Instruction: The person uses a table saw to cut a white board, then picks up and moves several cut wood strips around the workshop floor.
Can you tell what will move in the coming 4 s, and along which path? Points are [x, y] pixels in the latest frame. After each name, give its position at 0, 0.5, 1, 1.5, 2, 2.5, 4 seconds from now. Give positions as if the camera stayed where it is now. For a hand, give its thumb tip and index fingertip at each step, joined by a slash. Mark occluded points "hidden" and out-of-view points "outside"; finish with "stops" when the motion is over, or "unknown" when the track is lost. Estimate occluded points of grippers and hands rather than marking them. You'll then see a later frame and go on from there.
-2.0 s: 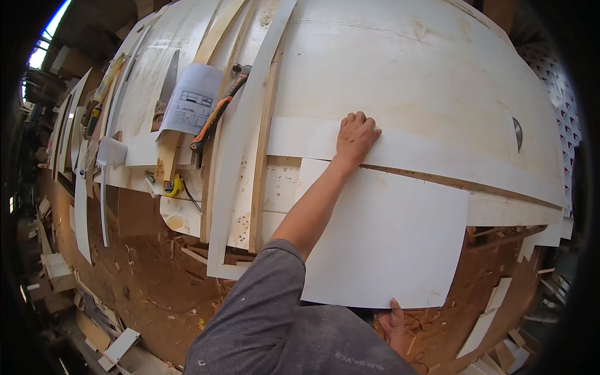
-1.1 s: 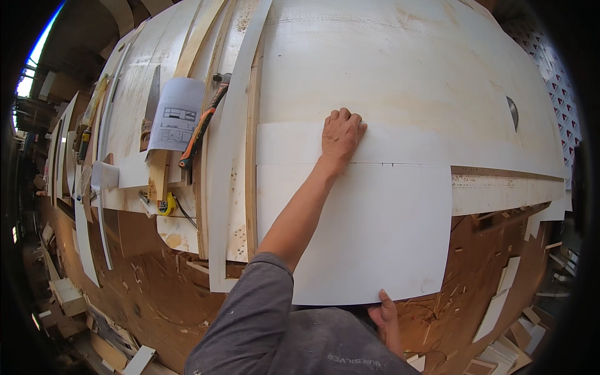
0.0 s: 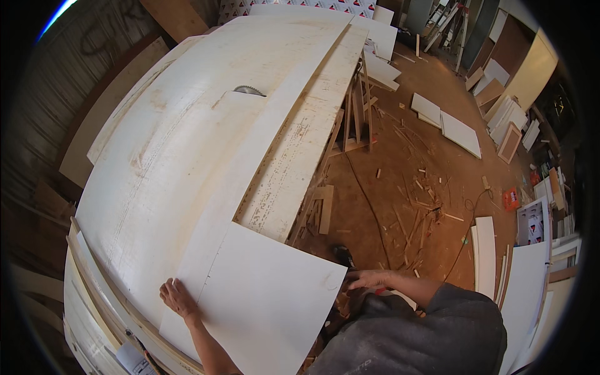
white rectangular board: [262, 300] [262, 300] [262, 300] [262, 300] [262, 300] [260, 316] [230, 287]
white plank with beige underside: [258, 150] [256, 130] [261, 148] [258, 153] [218, 214] [211, 242] [203, 190]
left hand: [176, 281]/[173, 281] [200, 299]/[187, 293] [202, 292]/[188, 299] [208, 292]/[193, 298] [194, 271]/[178, 270] [184, 277]/[179, 276] [158, 260]/[155, 258]
right hand: [347, 286]/[343, 286] [351, 119]/[349, 120] [341, 92]/[342, 91] [350, 123]/[350, 117] [346, 302]/[341, 301] [325, 314]/[323, 318] [281, 305]/[283, 309]

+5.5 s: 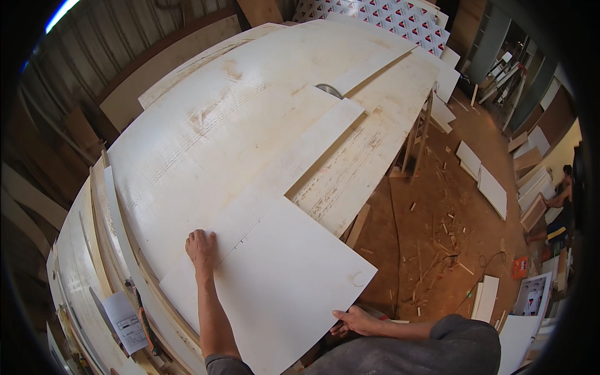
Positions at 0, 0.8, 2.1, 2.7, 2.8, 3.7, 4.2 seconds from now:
white rectangular board: [277, 281] [288, 277] [294, 276] stops
white plank with beige underside: [267, 186] [226, 193] [410, 123] [291, 192] [290, 204] [330, 173] [300, 192]
long narrow white strip: [131, 267] [131, 267] [151, 284] [147, 268] [146, 264] [157, 283] [157, 283]
left hand: [211, 234]/[203, 233] [176, 210]/[163, 226] [208, 367]/[201, 369] [211, 350]/[205, 352] [210, 345]/[204, 347] [252, 209]/[239, 223] [250, 208]/[239, 226]
right hand: [335, 311]/[329, 313] [358, 288]/[349, 288] [434, 136]/[420, 118] [388, 208]/[385, 200] [388, 205]/[387, 198] [340, 146]/[339, 137] [380, 284]/[370, 287]

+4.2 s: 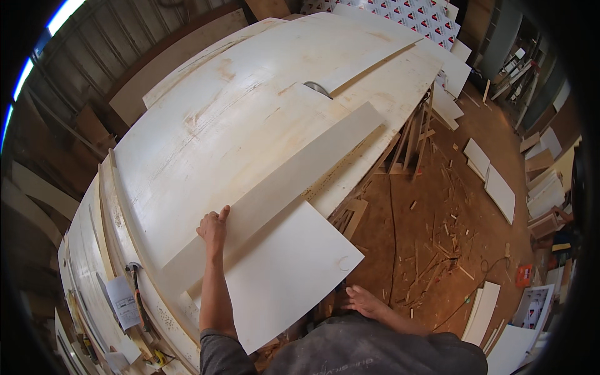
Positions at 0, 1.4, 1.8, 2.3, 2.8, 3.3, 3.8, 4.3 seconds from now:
white rectangular board: [279, 274] [277, 279] [275, 285] [266, 296] [263, 288] [259, 276] [250, 267] [244, 261]
white plank with beige underside: [277, 192] [234, 218] [231, 220] [231, 222] [239, 209] [249, 189] [243, 183] [239, 177]
left hand: [228, 206]/[220, 221] [207, 230]/[202, 230] [205, 228]/[202, 229] [205, 228]/[202, 230] [203, 226]/[201, 227] [198, 227]/[196, 226] [192, 221]/[190, 219] [187, 216]/[186, 214]
right hand: [348, 287]/[341, 288] [336, 291]/[332, 287] [334, 305]/[329, 301] [326, 310]/[322, 307] [313, 318]/[309, 316] [296, 317]/[292, 316] [286, 309]/[281, 310] [277, 303]/[273, 303]

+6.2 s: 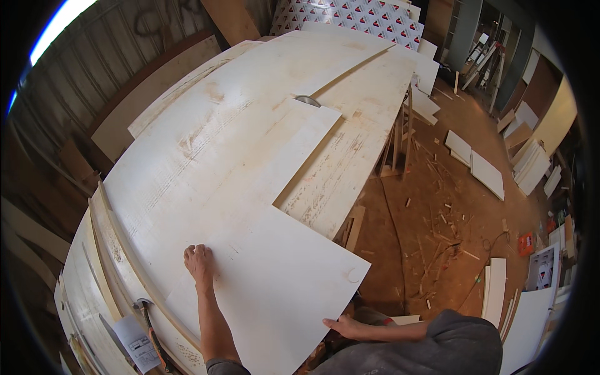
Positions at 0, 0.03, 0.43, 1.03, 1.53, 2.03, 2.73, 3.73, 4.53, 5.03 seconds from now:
white rectangular board: [279, 286] [281, 287] [285, 290] [327, 262] stops
white plank with beige underside: [260, 195] [261, 195] [257, 198] [248, 192] [375, 161] [449, 205] [467, 277] [487, 307] stops
left hand: [207, 248]/[204, 247] [208, 249]/[205, 249] [212, 244]/[206, 249] [222, 236]/[210, 251] [430, 207]/[419, 220] [496, 201]/[490, 205] [518, 243]/[511, 246] [512, 255]/[507, 256] [471, 235]/[465, 238] [452, 180]/[447, 181]
right hand: [324, 319]/[323, 323] [325, 320]/[324, 323] [329, 322]/[326, 321] [331, 324]/[332, 326] [449, 251]/[432, 257] [492, 221]/[485, 220] [513, 267]/[511, 266] [523, 272]/[515, 275] [495, 225]/[493, 227] [459, 142]/[455, 142]

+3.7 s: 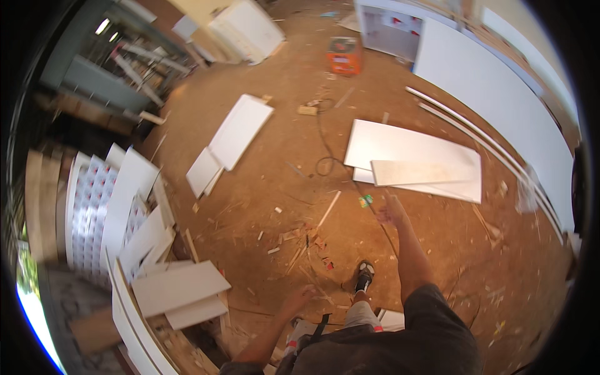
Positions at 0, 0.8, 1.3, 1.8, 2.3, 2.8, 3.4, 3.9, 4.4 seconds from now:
long white plank offcut: [132, 330] [132, 330] [132, 330] [132, 330] [136, 331] [140, 333] [140, 324] [147, 329] [189, 324]
left hand: [314, 290]/[314, 286] [254, 361]/[259, 357] [202, 364]/[204, 360] [150, 336]/[150, 337] [150, 335]/[149, 337] [151, 335]/[149, 337] [174, 361]/[177, 368] [184, 357]/[195, 360] [236, 356]/[247, 346]
right hand: [384, 191]/[383, 197] [268, 269]/[272, 267] [169, 316]/[171, 312] [129, 326]/[129, 324] [134, 333]/[131, 330] [135, 332]/[134, 330] [140, 321]/[139, 322] [149, 313]/[149, 305] [161, 310]/[169, 312]

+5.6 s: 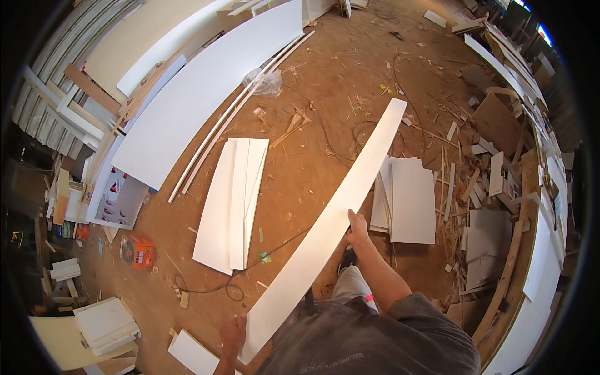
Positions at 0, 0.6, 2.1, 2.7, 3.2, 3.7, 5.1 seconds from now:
long white plank offcut: [328, 230] [308, 159] [305, 154] stops
left hand: [243, 315]/[242, 323] [273, 218]/[268, 233] outside outside outside [319, 24]/[320, 27] [329, 37]/[332, 41]
right hand: [351, 208]/[346, 209] [399, 206]/[401, 203] [403, 123]/[404, 127] [386, 54]/[386, 57] [361, 29]/[362, 32] [320, 13]/[321, 15] [288, 56]/[286, 58]

